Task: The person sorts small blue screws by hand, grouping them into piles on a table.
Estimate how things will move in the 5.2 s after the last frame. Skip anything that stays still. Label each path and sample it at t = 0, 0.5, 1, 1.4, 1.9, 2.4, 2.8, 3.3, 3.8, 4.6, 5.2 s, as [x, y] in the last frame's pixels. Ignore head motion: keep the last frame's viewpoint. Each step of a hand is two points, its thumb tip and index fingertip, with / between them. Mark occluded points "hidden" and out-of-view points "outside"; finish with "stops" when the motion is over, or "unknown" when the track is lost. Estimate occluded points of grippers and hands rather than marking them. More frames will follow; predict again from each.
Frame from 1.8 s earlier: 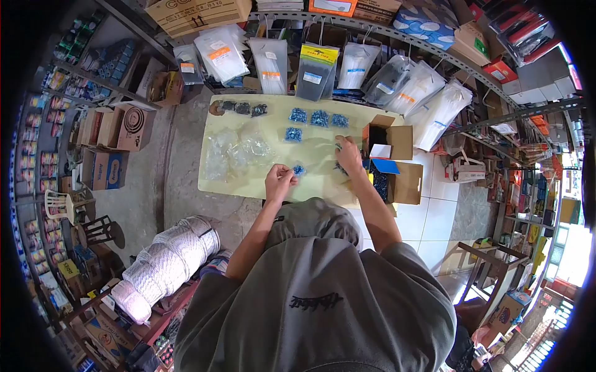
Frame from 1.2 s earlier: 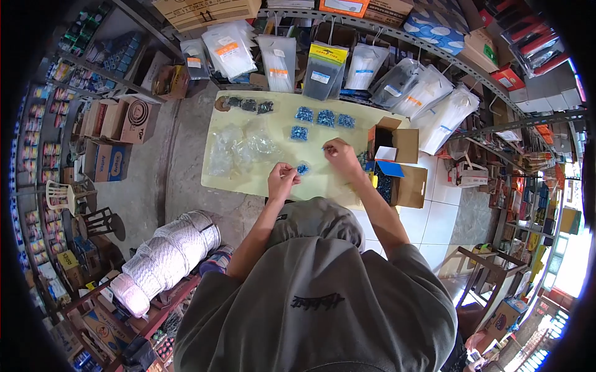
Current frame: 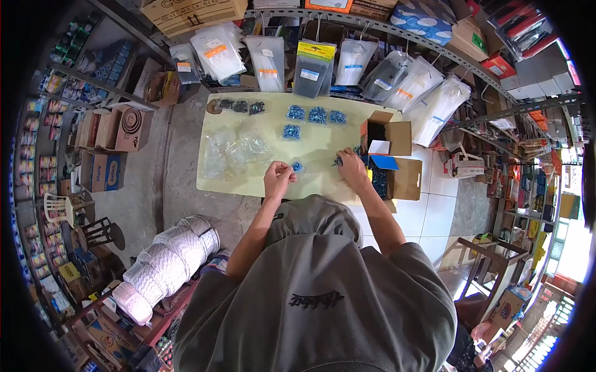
right hand: [343, 162]/[339, 154] [342, 162]/[342, 159] [342, 164]/[341, 158] [342, 163]/[343, 159] [342, 161]/[342, 156] [342, 156]/[342, 152] [306, 161]/[304, 157] [298, 168]/[298, 163] [300, 166]/[300, 162] [307, 162]/[306, 155] [335, 153]/[333, 148]

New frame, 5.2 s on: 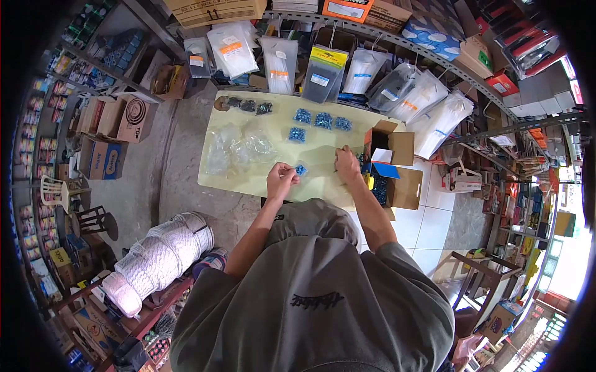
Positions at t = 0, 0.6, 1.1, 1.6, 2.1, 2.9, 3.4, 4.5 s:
pinch of blue screws: hidden hidden hidden hidden hidden hidden [337, 166] [302, 168]
right hand: [338, 158]/[336, 153] [317, 158]/[316, 156] [305, 168]/[305, 163] [307, 167]/[306, 161] [333, 156]/[331, 151] [339, 170]/[337, 163] [339, 159]/[337, 158] [306, 162]/[302, 161]

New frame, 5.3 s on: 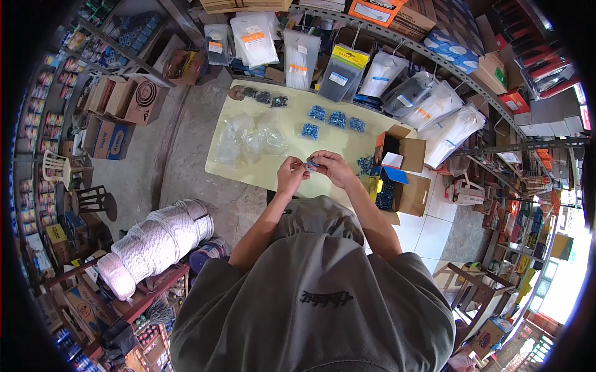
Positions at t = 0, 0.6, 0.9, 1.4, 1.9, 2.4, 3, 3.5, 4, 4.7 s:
right hand: [317, 158]/[313, 156] [321, 156]/[316, 155] [319, 160]/[315, 158] [317, 160]/[314, 158] [313, 160]/[312, 154] [315, 165]/[314, 157] [353, 184]/[356, 176] [353, 179]/[355, 175] [339, 164]/[340, 161] [314, 166]/[314, 162]

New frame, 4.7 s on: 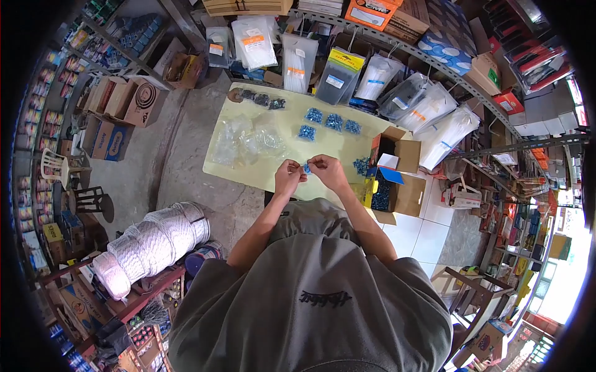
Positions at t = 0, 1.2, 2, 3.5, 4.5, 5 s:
pinch of blue screws: hidden hidden hidden hidden [355, 157] [316, 158]
right hand: [311, 166]/[311, 162] [313, 165]/[313, 161] [338, 173]/[339, 168] [352, 171]/[355, 153] [355, 157]/[356, 153] [319, 158]/[317, 154]

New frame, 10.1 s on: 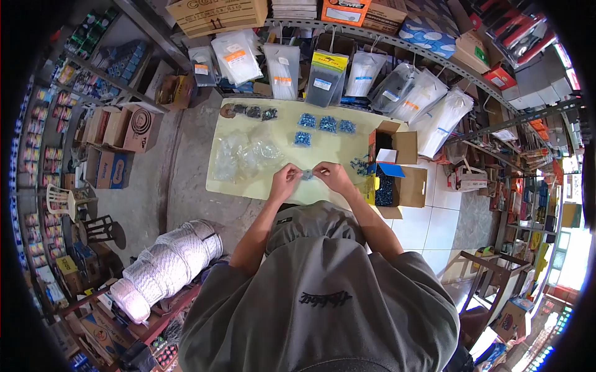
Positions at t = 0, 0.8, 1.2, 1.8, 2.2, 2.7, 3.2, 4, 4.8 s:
small clear bag of blue screws: [306, 175] [315, 165] [315, 181] [315, 183] [314, 181] [316, 182] [315, 186] [324, 142] [326, 142]
left hand: [301, 175]/[299, 171] [307, 162]/[306, 160] [309, 183]/[307, 179] [308, 180]/[305, 177] [306, 175]/[304, 173] [308, 175]/[306, 168] [312, 178]/[308, 169] [282, 197]/[281, 193] [280, 190]/[281, 191]
right hand: [315, 172]/[315, 169] [325, 163]/[324, 161] [323, 180]/[323, 179] [320, 175]/[322, 176] [319, 173]/[321, 176] [324, 176]/[320, 176] [319, 184]/[320, 182] [326, 149]/[325, 148] [334, 197]/[327, 186]

